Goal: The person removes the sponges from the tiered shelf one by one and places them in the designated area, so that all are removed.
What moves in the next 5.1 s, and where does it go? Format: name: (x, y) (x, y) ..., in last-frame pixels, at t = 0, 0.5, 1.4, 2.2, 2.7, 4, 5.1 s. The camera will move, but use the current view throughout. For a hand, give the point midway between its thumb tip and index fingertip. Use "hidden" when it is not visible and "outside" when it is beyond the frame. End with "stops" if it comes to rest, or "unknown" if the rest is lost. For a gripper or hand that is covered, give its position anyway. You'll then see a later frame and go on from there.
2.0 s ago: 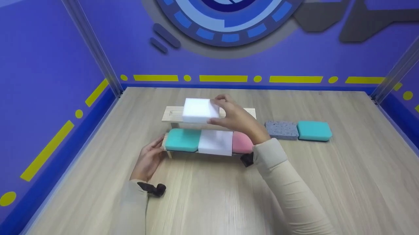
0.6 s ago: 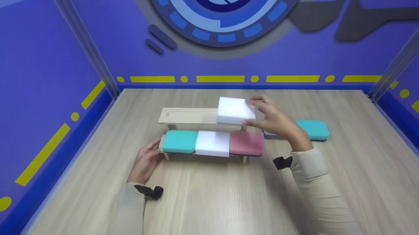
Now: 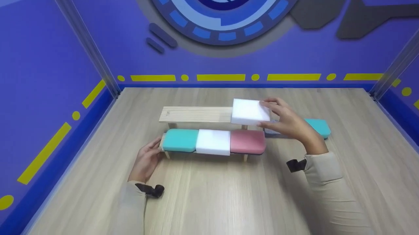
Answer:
white sponge: (251, 112) (259, 113) (273, 117) (282, 122) (286, 129) (283, 146) (284, 146)
right hand: (261, 117) (270, 119) (283, 122) (292, 126) (296, 133) (292, 149) (292, 150)

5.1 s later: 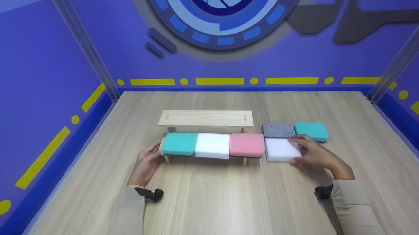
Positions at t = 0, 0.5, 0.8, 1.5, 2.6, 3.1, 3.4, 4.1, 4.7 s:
right hand: (291, 153) (293, 152) (294, 150) (294, 143) (275, 136) (264, 142) (261, 145) (249, 148) (247, 148)

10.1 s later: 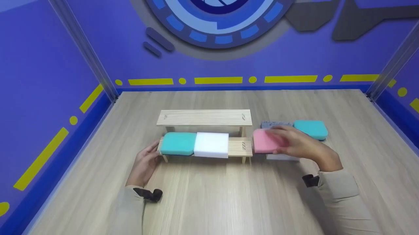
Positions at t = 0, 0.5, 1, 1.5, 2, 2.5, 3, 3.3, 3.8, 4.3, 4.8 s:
pink sponge: (270, 141) (280, 140) (292, 140) (306, 140) (317, 142) (321, 146) (318, 148) stops
right hand: (272, 144) (282, 143) (296, 143) (308, 144) (319, 145) (323, 148) (319, 151) (318, 152) (317, 151) (315, 147) (300, 137)

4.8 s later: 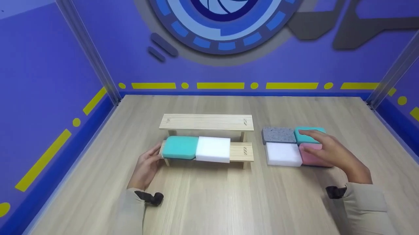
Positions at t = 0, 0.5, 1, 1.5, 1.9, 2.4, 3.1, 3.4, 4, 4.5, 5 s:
right hand: (302, 143) (280, 139) (253, 140) (241, 143) (230, 146) (222, 150) (217, 153) (217, 153) (220, 153) stops

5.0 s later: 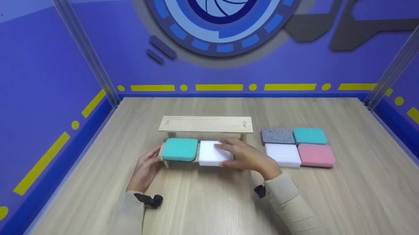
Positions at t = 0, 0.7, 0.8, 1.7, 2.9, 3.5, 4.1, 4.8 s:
white sponge: (216, 153) (224, 157) (226, 157) (241, 159) (275, 166) (283, 173) (286, 175) (288, 175)
right hand: (221, 157) (229, 161) (231, 161) (246, 163) (279, 171) (287, 177) (290, 180) (292, 180)

